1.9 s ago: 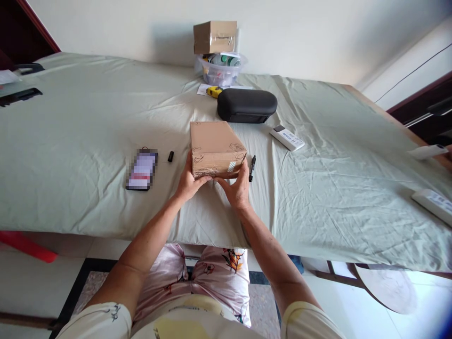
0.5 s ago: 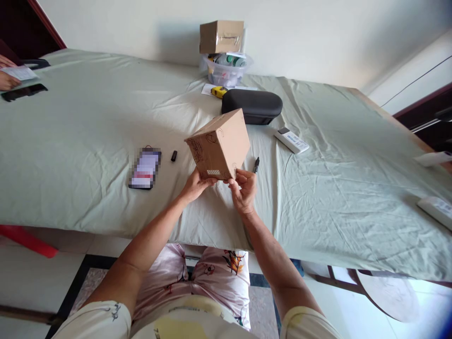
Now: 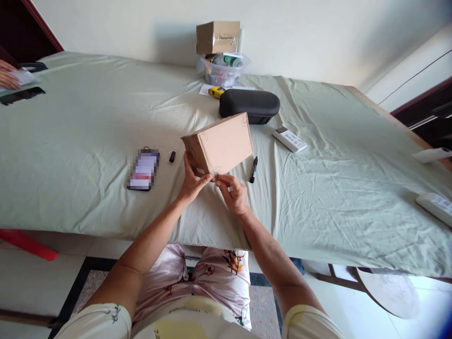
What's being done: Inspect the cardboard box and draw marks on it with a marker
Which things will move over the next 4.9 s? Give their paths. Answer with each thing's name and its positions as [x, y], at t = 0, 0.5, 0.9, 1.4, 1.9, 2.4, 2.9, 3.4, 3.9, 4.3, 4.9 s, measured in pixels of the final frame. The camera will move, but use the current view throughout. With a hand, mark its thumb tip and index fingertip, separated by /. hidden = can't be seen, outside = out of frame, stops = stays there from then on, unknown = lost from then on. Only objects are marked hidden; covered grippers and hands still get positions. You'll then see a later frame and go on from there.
right hand: [217, 182]/[217, 177] [218, 176]/[227, 167] [256, 164]/[261, 160] [257, 166]/[255, 168] [246, 170]/[246, 158] [239, 172]/[254, 153] [217, 174]/[248, 154] [224, 172]/[252, 154] [245, 169]/[252, 155] [247, 166]/[250, 162] [237, 172]/[246, 158]

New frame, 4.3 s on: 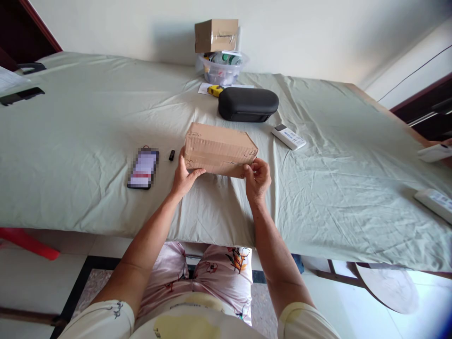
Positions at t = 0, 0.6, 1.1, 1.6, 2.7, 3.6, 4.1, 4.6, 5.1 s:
brown cardboard box: [220, 150] [216, 152] [219, 151] [218, 151] [220, 143] [207, 145] [215, 148] stops
left hand: [205, 168]/[184, 144] [194, 167]/[179, 147] [209, 176]/[209, 159] [203, 169]/[207, 158] [201, 165]/[197, 155] [193, 164]/[186, 143] [198, 164]/[200, 151] [200, 163]/[201, 149] [210, 168]/[204, 150]
right hand: [246, 163]/[249, 160] [236, 170]/[245, 156] [214, 181]/[207, 169] [244, 164]/[242, 159] [234, 169]/[245, 152] [222, 180]/[222, 166] [219, 181]/[223, 175] [228, 170]/[227, 171] [246, 172]/[243, 168]

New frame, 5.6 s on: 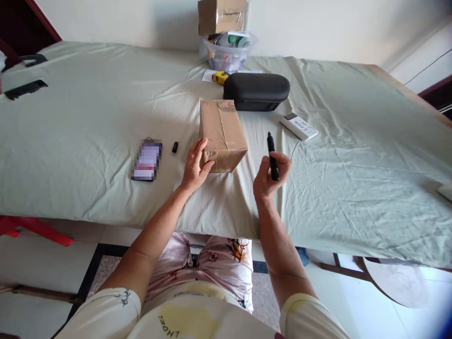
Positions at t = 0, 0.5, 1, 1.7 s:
black marker: [273, 157] [228, 176] [228, 174] [266, 157]
left hand: [212, 161]/[206, 139] [213, 163]/[206, 140] [214, 164]/[205, 139] [204, 160]/[196, 137]
right hand: [266, 160]/[269, 150] [217, 183]/[215, 175] [224, 179]/[222, 173] [253, 165]/[258, 158]

